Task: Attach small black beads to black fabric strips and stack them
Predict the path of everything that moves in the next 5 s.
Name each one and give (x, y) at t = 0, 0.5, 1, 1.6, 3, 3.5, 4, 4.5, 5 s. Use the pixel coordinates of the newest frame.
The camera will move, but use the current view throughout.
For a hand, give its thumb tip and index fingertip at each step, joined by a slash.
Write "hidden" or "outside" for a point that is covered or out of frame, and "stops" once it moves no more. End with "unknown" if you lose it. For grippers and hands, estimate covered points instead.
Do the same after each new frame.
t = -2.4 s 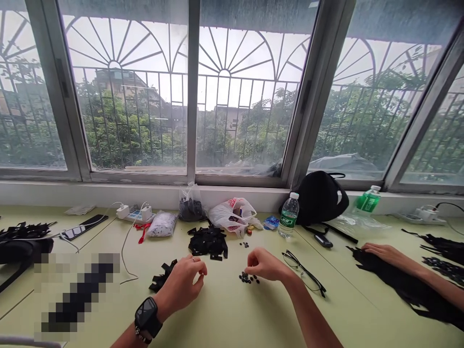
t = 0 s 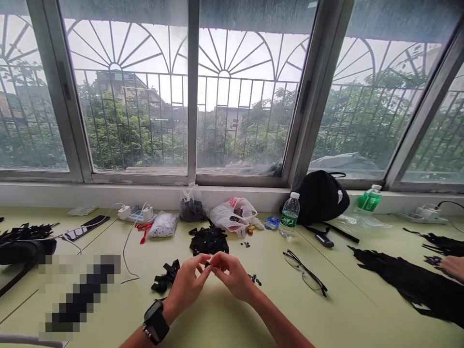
short black fabric strip: (208, 264) (209, 265) (208, 264) (210, 268) (206, 278) (206, 281) (206, 279) (207, 272) (207, 266)
left hand: (211, 266)/(214, 260) (214, 266)/(213, 267) (211, 264)/(216, 266) (211, 271)/(215, 276) (209, 280)/(207, 290) (211, 283)/(204, 292) (212, 280)/(206, 291) (213, 279)/(209, 291) (212, 280)/(212, 289)
right hand: (211, 269)/(212, 269) (213, 264)/(213, 265) (219, 267)/(216, 268) (220, 266)/(217, 264) (213, 282)/(215, 284) (214, 284)/(216, 287) (210, 282)/(214, 285) (211, 280)/(213, 283) (212, 279)/(214, 283)

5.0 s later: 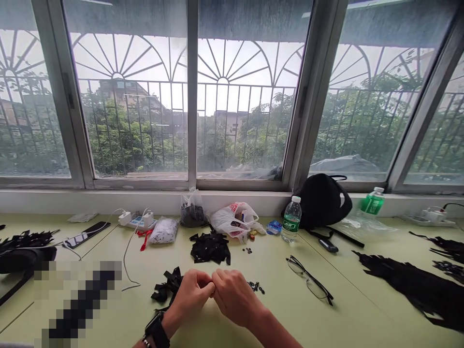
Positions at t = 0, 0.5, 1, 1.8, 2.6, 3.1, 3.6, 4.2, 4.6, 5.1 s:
left hand: (213, 287)/(214, 297) (209, 264)/(205, 280) (210, 270)/(207, 286) (204, 280)/(208, 275) (209, 273)/(209, 283) (212, 281)/(216, 289) (212, 287)/(212, 298) (208, 262)/(207, 277) (212, 265)/(214, 277) (215, 267)/(216, 273)
right hand: (214, 286)/(216, 291) (216, 272)/(215, 277) (222, 272)/(221, 277) (248, 278)/(249, 278) (222, 284)/(219, 288) (218, 283)/(219, 287) (210, 287)/(212, 289) (216, 270)/(213, 276) stops

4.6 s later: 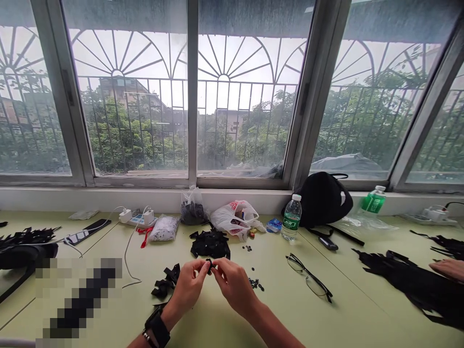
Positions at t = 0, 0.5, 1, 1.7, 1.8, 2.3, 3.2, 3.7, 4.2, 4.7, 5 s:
left hand: (212, 263)/(213, 274) (214, 264)/(216, 270) (185, 257)/(188, 249) (212, 282)/(219, 281) (213, 283)/(219, 283) (214, 286)/(220, 288) (215, 288)/(221, 292) (214, 291)/(221, 294) (214, 293)/(222, 295) (214, 294)/(222, 297) (215, 289)/(223, 284)
right hand: (215, 269)/(212, 270) (214, 269)/(213, 273) (217, 270)/(217, 274) (253, 276)/(253, 278) (254, 277)/(255, 278) (260, 280)/(255, 277) (256, 271)/(251, 274) (240, 280)/(236, 281) (243, 278)/(241, 278) (229, 274)/(226, 269) (235, 258)/(231, 258)

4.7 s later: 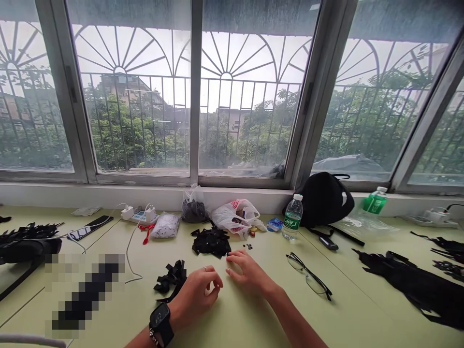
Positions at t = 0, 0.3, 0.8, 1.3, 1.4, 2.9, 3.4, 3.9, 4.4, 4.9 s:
short black fabric strip: (228, 254) (238, 255) (217, 263) (216, 262) (216, 262) (215, 276) stops
left hand: (215, 290)/(223, 293) (216, 286)/(224, 281) (217, 268)/(219, 261) (215, 264)/(216, 266) (215, 265)/(217, 268) (213, 279)/(217, 289) (214, 281)/(216, 291) (214, 281)/(215, 291) stops
right hand: (229, 271)/(227, 266) (236, 256)/(232, 255) (220, 263)/(219, 260) (218, 262)/(220, 263) (218, 262)/(220, 262) (220, 281)/(220, 284) stops

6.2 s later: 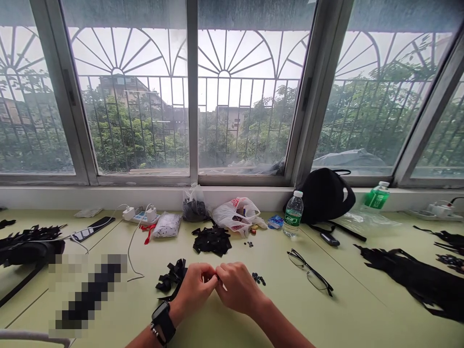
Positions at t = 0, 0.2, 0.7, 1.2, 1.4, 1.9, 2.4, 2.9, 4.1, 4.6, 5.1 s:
short black fabric strip: (216, 274) (217, 273) (214, 266) (190, 266) (180, 266) (155, 266) (154, 265) hidden hidden hidden hidden
left hand: (216, 279)/(216, 288) (217, 273)/(214, 284) (216, 262)/(214, 277) (205, 260)/(200, 276) (184, 256)/(188, 261) (201, 265)/(207, 264) (186, 258)/(181, 251) (191, 257)/(185, 254) (205, 271)/(206, 262) (206, 273)/(205, 257) (209, 268)/(205, 257)
right hand: (219, 280)/(221, 284) (220, 277)/(224, 283) (218, 269)/(220, 277) (224, 274)/(226, 281) (236, 272)/(242, 278) (251, 273)/(255, 276) stops

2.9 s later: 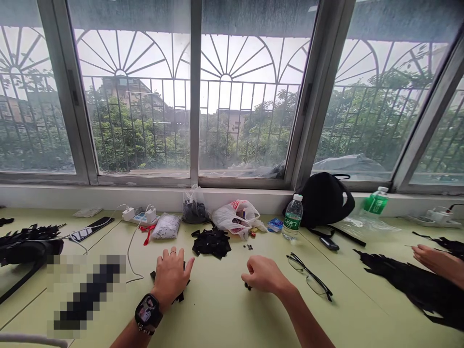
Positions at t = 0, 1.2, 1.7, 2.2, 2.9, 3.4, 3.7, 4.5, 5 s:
short black fabric strip: hidden hidden hidden hidden (202, 254) (210, 259) (216, 262) (213, 261) (214, 273)
left hand: (190, 259)/(184, 256) (204, 273)/(205, 265) (204, 275)/(204, 260) (208, 271)/(204, 259) (203, 257)/(206, 252) (210, 258)/(208, 250) (209, 254)/(219, 262) (216, 263)/(217, 268) (217, 275)/(223, 280)

